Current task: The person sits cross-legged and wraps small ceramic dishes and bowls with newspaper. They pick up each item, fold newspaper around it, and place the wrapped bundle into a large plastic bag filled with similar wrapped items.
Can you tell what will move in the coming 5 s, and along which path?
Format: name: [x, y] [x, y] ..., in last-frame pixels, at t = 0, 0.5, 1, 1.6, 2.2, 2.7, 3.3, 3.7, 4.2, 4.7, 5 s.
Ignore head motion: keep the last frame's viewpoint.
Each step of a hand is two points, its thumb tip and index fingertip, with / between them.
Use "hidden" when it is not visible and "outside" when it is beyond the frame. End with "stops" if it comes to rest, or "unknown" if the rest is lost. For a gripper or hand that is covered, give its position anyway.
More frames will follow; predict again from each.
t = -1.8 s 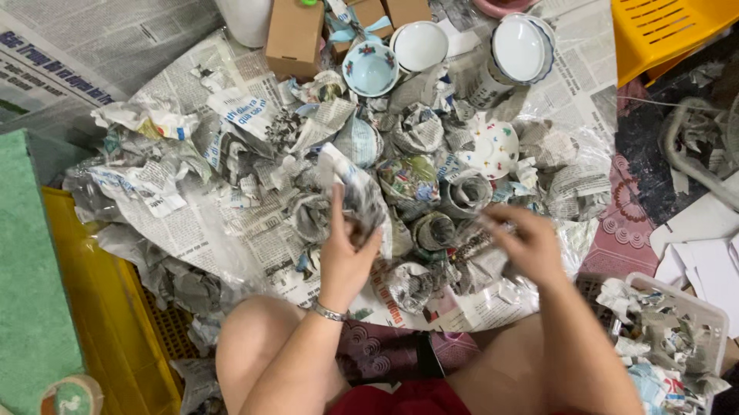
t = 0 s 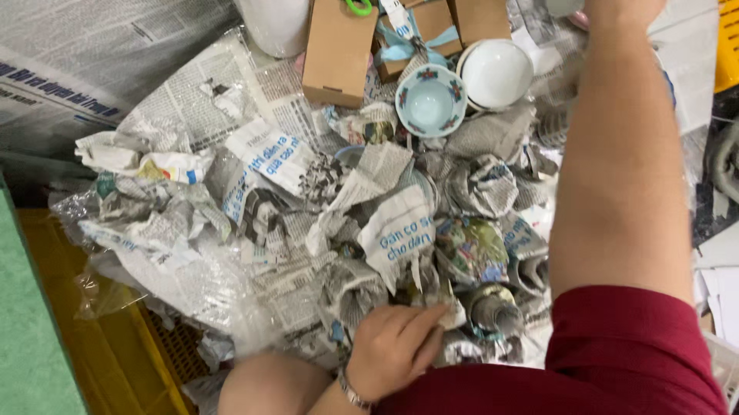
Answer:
white ceramic cup with flower print: hidden hidden [581, 229] [582, 238] [584, 249] stops
newspaper sheet with blue and red headlines and photo: hidden hidden hidden hidden [598, 243] [580, 223] [564, 205] [556, 195] [551, 330] [486, 386] [475, 360]
crumpled grey newspaper piece: hidden hidden [632, 212] [575, 176] [459, 327] [430, 249] stops
left hand: [440, 331]/[445, 308] [447, 344]/[456, 334] [479, 374]/[488, 368] [481, 362]/[488, 354] [465, 349]/[459, 307] [433, 312]/[435, 289] [471, 333]/[476, 324] [474, 335]/[478, 326] [468, 333]/[469, 297] [472, 350]/[465, 335] [450, 327]/[441, 329]

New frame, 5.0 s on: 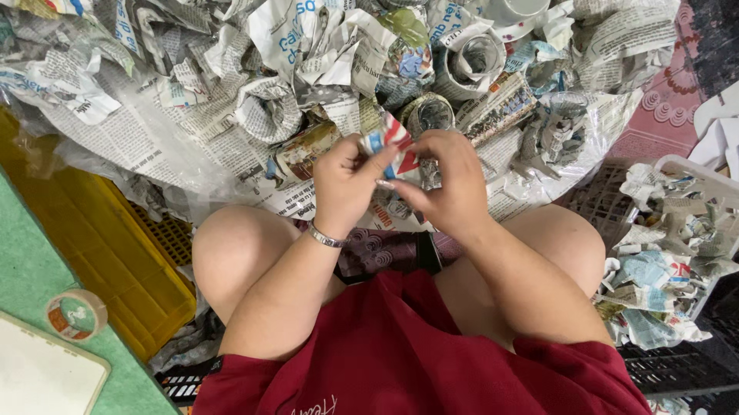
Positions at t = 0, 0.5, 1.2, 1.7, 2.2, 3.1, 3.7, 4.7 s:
white ceramic cup with flower print: [518, 9] [518, 9] [518, 9] [518, 9] [518, 9] [518, 9] [518, 9] [549, 187]
newspaper sheet with blue and red headlines and photo: [390, 148] [394, 144] [412, 138] [443, 139] [386, 142] [426, 133] [448, 173] [373, 200]
left hand: [387, 147]/[381, 155] [398, 152]/[384, 106] [394, 157]/[383, 164] [374, 146]/[372, 135] [367, 153]/[366, 148] [302, 113]/[281, 106] [419, 189]/[413, 164] [342, 170]/[362, 152]
right hand: [394, 186]/[415, 149] [413, 162]/[423, 142] [442, 141]/[438, 131] [495, 115]/[501, 101] [406, 195]/[418, 130] [531, 97]/[530, 83] [505, 95]/[502, 71] [555, 200]/[551, 146]

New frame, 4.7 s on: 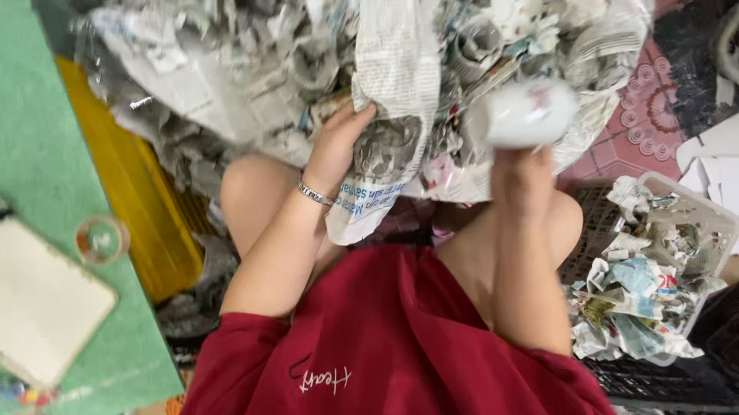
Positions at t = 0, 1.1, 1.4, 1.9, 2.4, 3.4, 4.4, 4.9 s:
white ceramic cup with flower print: [525, 114] [325, 249] [311, 252] [292, 277] [306, 262] [304, 293] [295, 288] hidden
newspaper sheet with blue and red headlines and photo: [390, 121] [304, 241] [284, 258] [259, 254] [268, 243] [270, 242] [267, 239] [286, 248]
left hand: [365, 112]/[381, 106] [266, 264]/[269, 259] [268, 271]/[254, 262] [314, 331]/[277, 283] [316, 310]/[305, 290] [328, 312]/[284, 263] [323, 305]/[294, 267] [314, 301]/[289, 279]
right hand: [532, 142]/[530, 108] [367, 245]/[354, 235] [348, 252]/[343, 239] [332, 274]/[326, 260] [343, 265]/[337, 250] [345, 285]/[340, 276] [336, 273]/[337, 266] [330, 260]/[341, 264]

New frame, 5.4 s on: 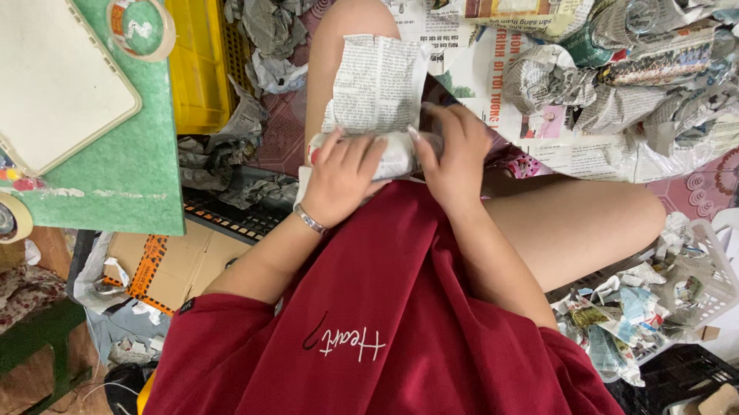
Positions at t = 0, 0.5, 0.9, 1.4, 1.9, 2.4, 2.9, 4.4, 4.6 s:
newspaper sheet with blue and red headlines and photo: [375, 115] [380, 121] [375, 124] [370, 117] [382, 129] [493, 166] [480, 175] [478, 156] [480, 156]
left hand: [384, 180]/[381, 138] [387, 173]/[363, 141] [374, 191]/[366, 144] [362, 148]/[355, 104] [369, 135]/[390, 109] [467, 170]/[485, 125] [470, 207]/[494, 174] [476, 184]/[490, 145] [476, 196]/[489, 159]
right hand: [404, 147]/[419, 125] [382, 180]/[380, 133] [383, 181]/[375, 130] [383, 158]/[375, 107] [386, 156]/[397, 115] [528, 160]/[503, 146] [498, 174]/[517, 157] [460, 175]/[476, 165] [463, 170]/[477, 172]

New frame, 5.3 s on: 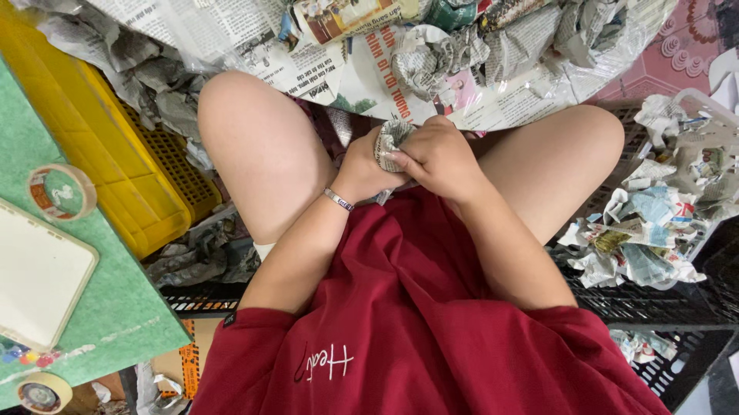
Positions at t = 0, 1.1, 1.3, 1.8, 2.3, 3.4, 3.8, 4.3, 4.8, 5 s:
newspaper sheet with blue and red headlines and photo: [393, 145] [396, 146] [398, 147] [407, 178] [430, 124] [367, 97] [366, 74] [362, 75] [352, 76] [352, 71]
left hand: [412, 171]/[400, 132] [407, 167]/[393, 135] [411, 172]/[398, 138] [401, 206]/[405, 176] [414, 161]/[404, 106] [388, 116]/[357, 74] [377, 92]/[353, 57] [372, 90]/[356, 58] [379, 95]/[322, 44] [379, 97]/[328, 42]
right hand: [390, 159]/[409, 158] [393, 158]/[408, 143] [396, 161]/[410, 154] [402, 202]/[390, 149] [418, 146]/[445, 117] [382, 171]/[398, 136] [384, 110]/[397, 63] [364, 88]/[366, 69] [353, 65]/[360, 55] [352, 57]/[357, 42]

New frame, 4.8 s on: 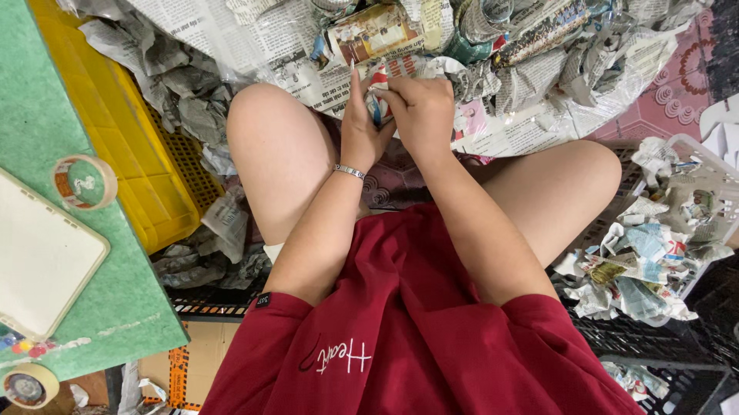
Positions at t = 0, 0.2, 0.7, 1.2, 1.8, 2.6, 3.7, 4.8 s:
newspaper sheet with blue and red headlines and photo: [378, 100] [377, 96] [377, 96] hidden hidden [368, 105] [441, 151] [462, 152]
left hand: [398, 119]/[352, 69] [399, 121]/[356, 67] [395, 107]/[378, 72] [390, 106]/[380, 84] [384, 103]/[360, 75] [379, 104]/[363, 77] [458, 182]/[438, 117] [464, 181]/[448, 169]
right hand: [381, 92]/[389, 83] [380, 84]/[386, 70] [376, 105]/[386, 77] [356, 111]/[359, 72] [359, 100]/[368, 95] [361, 95]/[370, 94] [480, 129]/[463, 125] [498, 139]/[478, 131]

